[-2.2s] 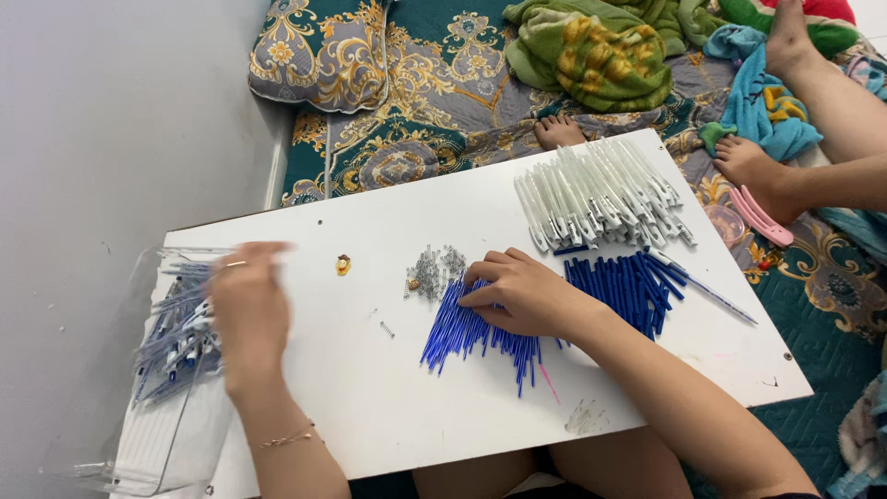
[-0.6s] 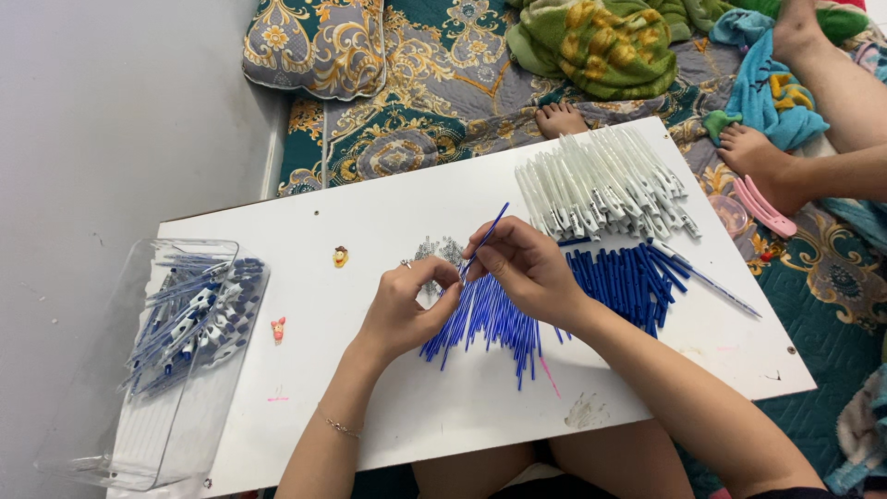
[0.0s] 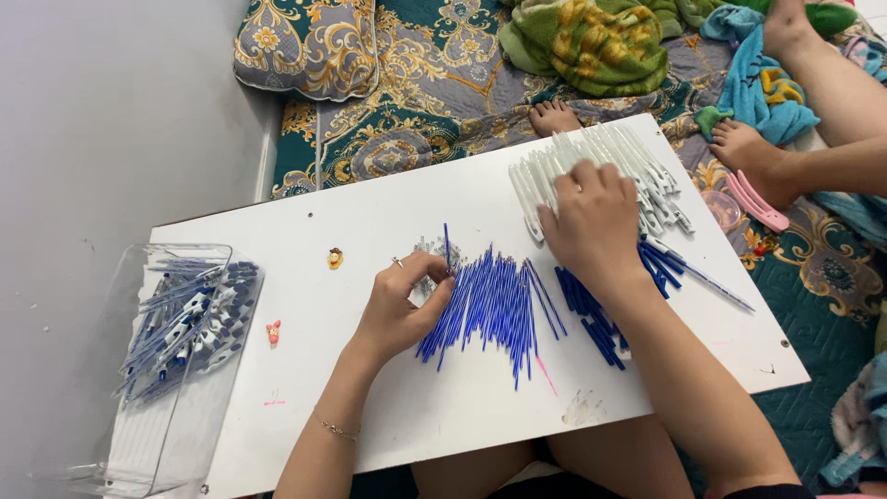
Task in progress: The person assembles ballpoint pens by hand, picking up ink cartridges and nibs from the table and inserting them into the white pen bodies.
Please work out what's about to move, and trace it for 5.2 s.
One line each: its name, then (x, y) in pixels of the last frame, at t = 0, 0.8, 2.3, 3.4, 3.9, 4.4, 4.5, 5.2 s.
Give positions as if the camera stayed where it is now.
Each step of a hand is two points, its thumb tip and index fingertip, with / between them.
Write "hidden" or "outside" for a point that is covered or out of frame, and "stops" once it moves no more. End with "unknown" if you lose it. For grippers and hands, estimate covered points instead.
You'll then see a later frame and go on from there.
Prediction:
thin blue ink cartridge: (448, 251) (400, 232) hidden hidden hidden hidden hidden hidden
white translucent pen body: hidden hidden (406, 280) (434, 280) (428, 279) (424, 275) (422, 277) (412, 276)
dark blue pen plunger: hidden hidden hidden hidden (513, 250) (492, 256) (483, 261) (468, 268)
left hand: (451, 280)/(453, 278) (435, 259)/(439, 253) (399, 262)/(409, 244) (457, 278)/(461, 266) (452, 273)/(463, 258) (452, 270)/(453, 270) (450, 270)/(449, 277) (438, 267)/(441, 288)
right hand: (543, 207)/(561, 188) (527, 190)/(547, 186) (601, 265)/(617, 270) (562, 254)/(582, 268) (509, 243)/(506, 236) (495, 261)/(499, 250) (493, 264)/(499, 256) (478, 270)/(474, 277)

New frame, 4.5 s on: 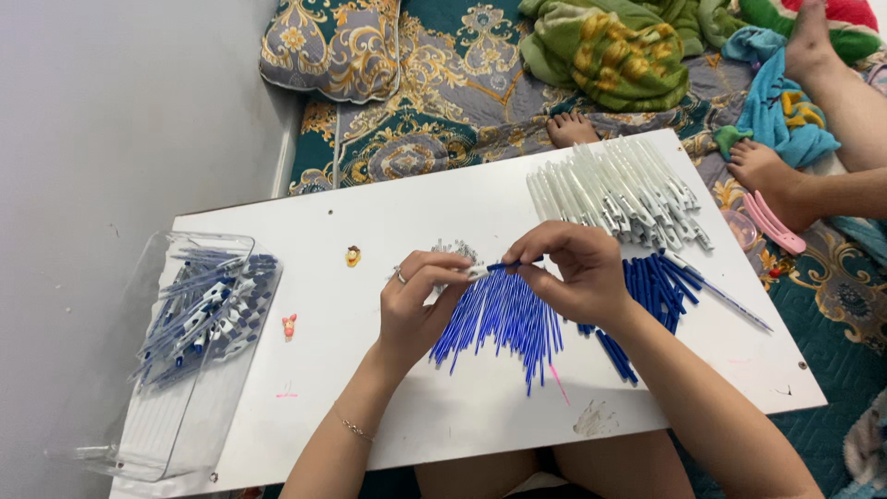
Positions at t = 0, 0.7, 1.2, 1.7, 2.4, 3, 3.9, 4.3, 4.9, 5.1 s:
white translucent pen body: (443, 277) (434, 276) (427, 273) (428, 276) (154, 276) hidden hidden hidden hidden hidden
dark blue pen plunger: (504, 265) (489, 272) (491, 262) (486, 270) (221, 241) hidden hidden hidden hidden hidden
thin blue ink cartridge: hidden hidden hidden hidden hidden hidden (511, 233) (495, 245) (473, 252) (473, 253)
left hand: (471, 272)/(470, 279) (459, 269)/(461, 290) (458, 263)/(438, 288) (462, 266)/(442, 291) (203, 261)/(205, 249) (417, 283)/(418, 273) (455, 270)/(455, 269) (462, 277)/(465, 273) stops
right hand: (515, 269)/(522, 261) (500, 273)/(497, 280) (501, 264)/(489, 254) (488, 270)/(476, 260) (473, 315)/(453, 308) (470, 311)/(460, 313) (503, 239)/(506, 232) (482, 261)/(484, 249) (594, 204)/(623, 194) (604, 201)/(619, 199)

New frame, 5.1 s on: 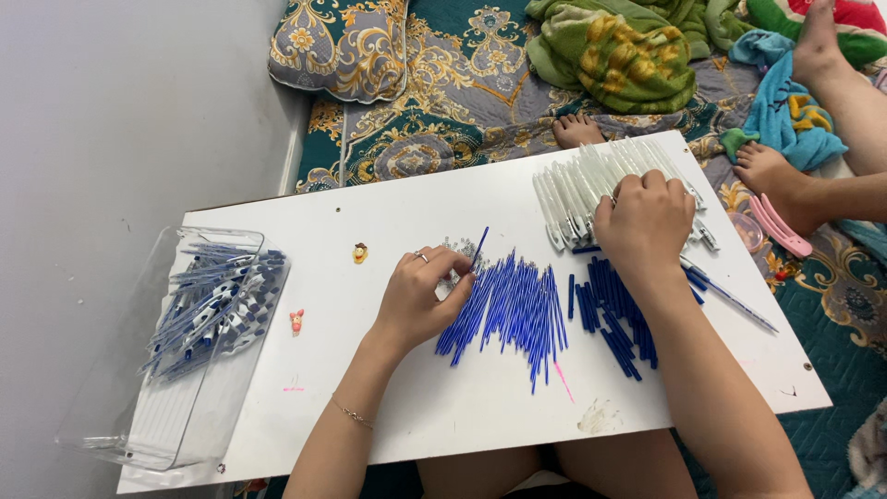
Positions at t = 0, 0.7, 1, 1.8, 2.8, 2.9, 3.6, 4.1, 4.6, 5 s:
thin blue ink cartridge: (478, 251) (475, 248) (457, 231) (425, 229) hidden hidden hidden hidden hidden hidden
white translucent pen body: hidden hidden hidden (505, 319) (459, 272) (443, 270) (449, 271) (462, 283) stops
dark blue pen plunger: hidden hidden hidden hidden hidden hidden (533, 259) (512, 258) stops
left hand: (471, 275)/(472, 271) (472, 276)/(472, 272) (469, 271)/(473, 264) (452, 255)/(457, 249) (443, 263)/(439, 241) (439, 263)/(436, 244) (471, 269)/(473, 233) (493, 287)/(485, 270) (485, 277)/(493, 268) (473, 269)/(490, 264)
right hand: (609, 202)/(624, 200) (612, 204)/(630, 200) (614, 205)/(624, 200) (482, 305)/(492, 304) (574, 267)/(588, 278) (572, 274)/(596, 293) (532, 237)/(527, 236) (527, 248)/(529, 235) (525, 248)/(534, 239) (520, 249)/(530, 242)

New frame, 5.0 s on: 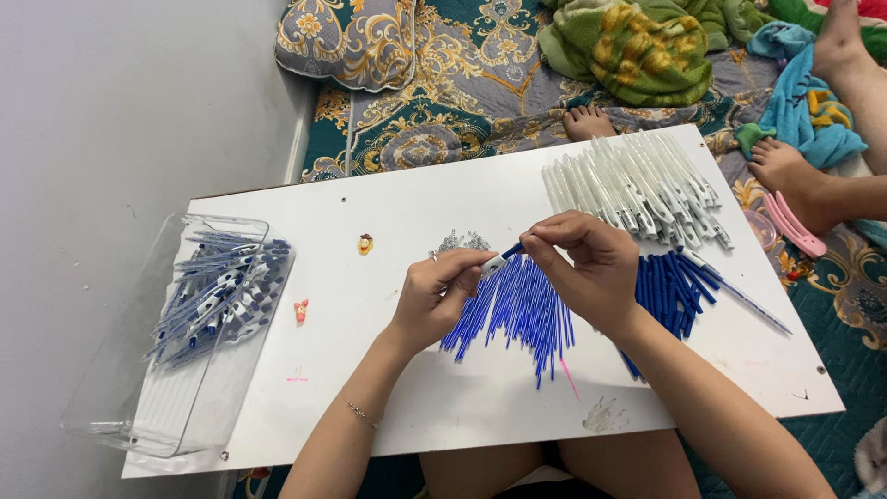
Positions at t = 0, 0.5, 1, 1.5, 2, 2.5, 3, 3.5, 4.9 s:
white translucent pen body: (468, 279) (476, 273) (374, 235) hidden hidden hidden hidden hidden hidden
dark blue pen plunger: (514, 249) (508, 252) (427, 221) hidden hidden hidden hidden hidden hidden
left hand: (480, 263)/(497, 258) (484, 266)/(500, 259) (391, 235)/(414, 214) (214, 307)/(236, 267) (443, 266)/(459, 265) (451, 275)/(458, 273) (448, 265)/(453, 263) (443, 263)/(452, 259) (470, 254)/(479, 252)
right hand: (528, 244)/(539, 236) (507, 252)/(512, 251) (527, 223)/(522, 211) (527, 281)/(508, 280) (522, 284)/(514, 289) (513, 248)/(511, 245) (510, 246)/(509, 238) (505, 251)/(502, 241) (499, 247)/(504, 237)

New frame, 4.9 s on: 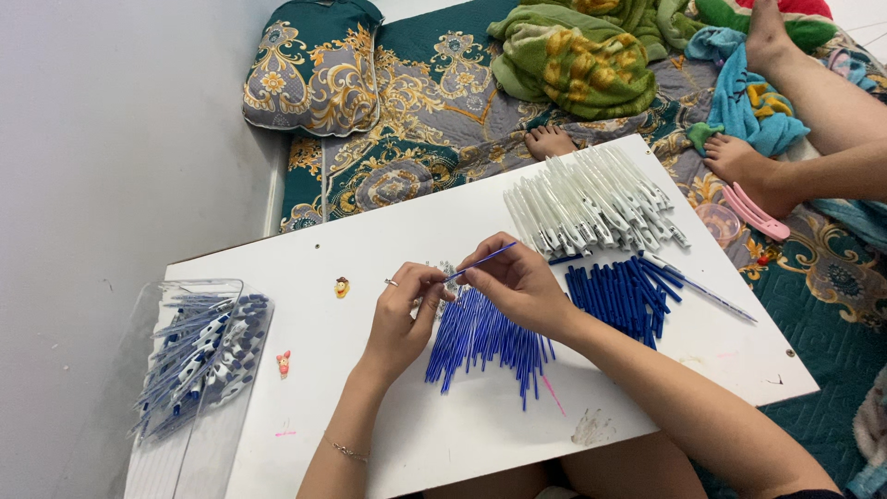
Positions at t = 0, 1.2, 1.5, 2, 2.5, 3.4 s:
thin blue ink cartridge: (480, 262) (487, 255) (484, 255) (520, 240) (478, 267) (477, 285)
small metal spring: (441, 281) (453, 281) (457, 280) (449, 283) (459, 282) (459, 286)
left hand: (438, 285)/(446, 282) (453, 288)/(455, 274) (456, 292)/(454, 281) (444, 286)/(445, 272) (457, 294)/(454, 280) (456, 293)/(426, 268)
right hand: (465, 275)/(468, 264) (471, 265)/(476, 261) (468, 266)/(472, 262) (498, 247)/(505, 246) (465, 280)/(459, 283) (469, 283)/(464, 285)

